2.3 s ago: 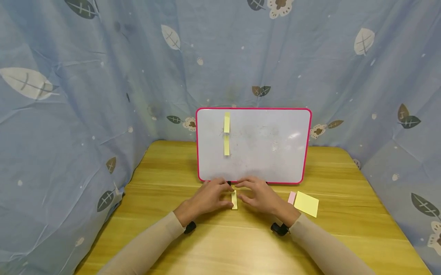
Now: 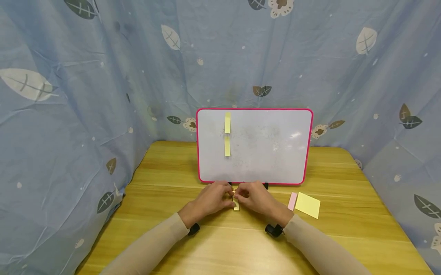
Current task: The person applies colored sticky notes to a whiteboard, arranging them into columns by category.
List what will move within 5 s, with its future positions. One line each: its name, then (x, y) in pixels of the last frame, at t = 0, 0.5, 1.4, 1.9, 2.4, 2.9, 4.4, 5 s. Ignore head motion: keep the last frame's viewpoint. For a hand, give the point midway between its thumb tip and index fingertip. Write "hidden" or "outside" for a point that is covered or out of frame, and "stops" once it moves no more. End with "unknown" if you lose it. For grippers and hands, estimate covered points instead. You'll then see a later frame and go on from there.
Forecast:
narrow yellow sticky note: (235, 196) (237, 194) (238, 190) (238, 189) (240, 181) (239, 175) (230, 165) (228, 165)
left hand: (233, 202) (233, 199) (234, 204) (234, 204) (234, 204) (233, 200) (215, 149) (215, 147)
right hand: (233, 198) (238, 193) (240, 186) (240, 184) (242, 180) (242, 176) (231, 173) (226, 173)

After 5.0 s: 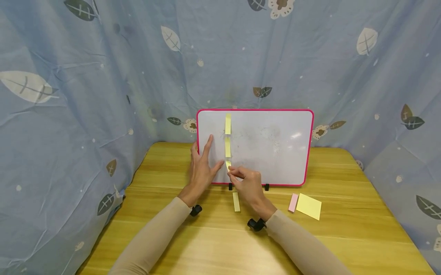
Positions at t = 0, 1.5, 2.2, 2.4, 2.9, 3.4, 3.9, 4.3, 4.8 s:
left hand: (216, 148) (218, 148) (221, 147) (221, 149) (221, 151) (221, 152) (225, 158) (234, 165) (252, 180)
right hand: (227, 174) (225, 176) (225, 178) (225, 178) (227, 178) (230, 179) (243, 181) (262, 187) (286, 196)

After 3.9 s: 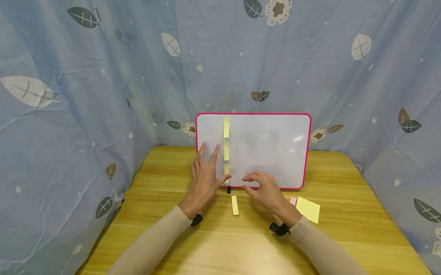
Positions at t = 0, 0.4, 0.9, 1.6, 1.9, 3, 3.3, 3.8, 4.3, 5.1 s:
narrow pink sticky note pad: (293, 202) (293, 202) (293, 202) (289, 207) (280, 208) (252, 209) (248, 210) stops
left hand: (223, 161) (232, 168) (250, 183) (267, 205) (268, 210) (249, 214) (244, 215) (243, 215) (244, 214) (245, 211)
right hand: (241, 184) (261, 190) (284, 199) (285, 210) (276, 211) (249, 212) (244, 212) (243, 211) (243, 211) (246, 205)

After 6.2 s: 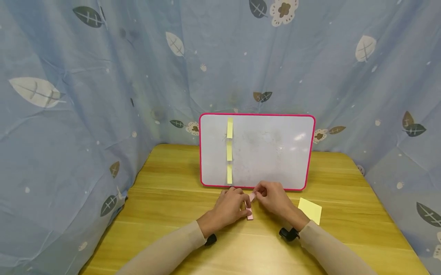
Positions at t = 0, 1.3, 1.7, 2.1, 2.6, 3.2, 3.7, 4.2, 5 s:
narrow pink sticky note: (252, 197) (260, 181) (261, 172) (262, 159) (258, 142) (256, 130) (251, 127) stops
left hand: (248, 212) (248, 214) (249, 214) (253, 197) (244, 155) (242, 122) (244, 118) stops
right hand: (253, 194) (262, 179) (265, 173) (267, 162) (261, 148) (255, 136) (250, 133) (248, 133) (247, 135)

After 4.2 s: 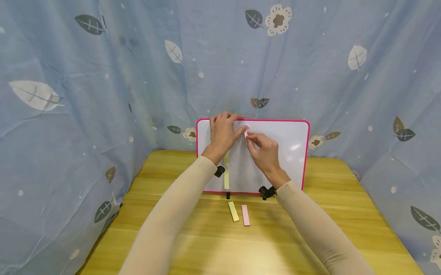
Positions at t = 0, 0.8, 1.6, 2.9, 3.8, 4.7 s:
left hand: (243, 122) (244, 121) (243, 127) (247, 155) (244, 177) (241, 197)
right hand: (245, 137) (244, 139) (249, 146) (248, 163) (248, 179) (246, 195)

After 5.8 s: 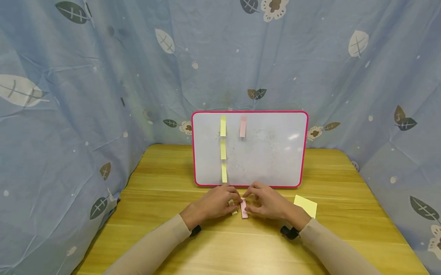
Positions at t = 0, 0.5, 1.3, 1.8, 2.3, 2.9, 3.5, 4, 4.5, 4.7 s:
narrow pink sticky note: hidden hidden hidden hidden (243, 205) (243, 204) (244, 202) (245, 199) (246, 196) (246, 193)
right hand: (243, 205) (241, 211) (242, 214) (242, 214) (243, 211) (242, 210) (242, 203) (244, 196) (244, 192) (244, 191)

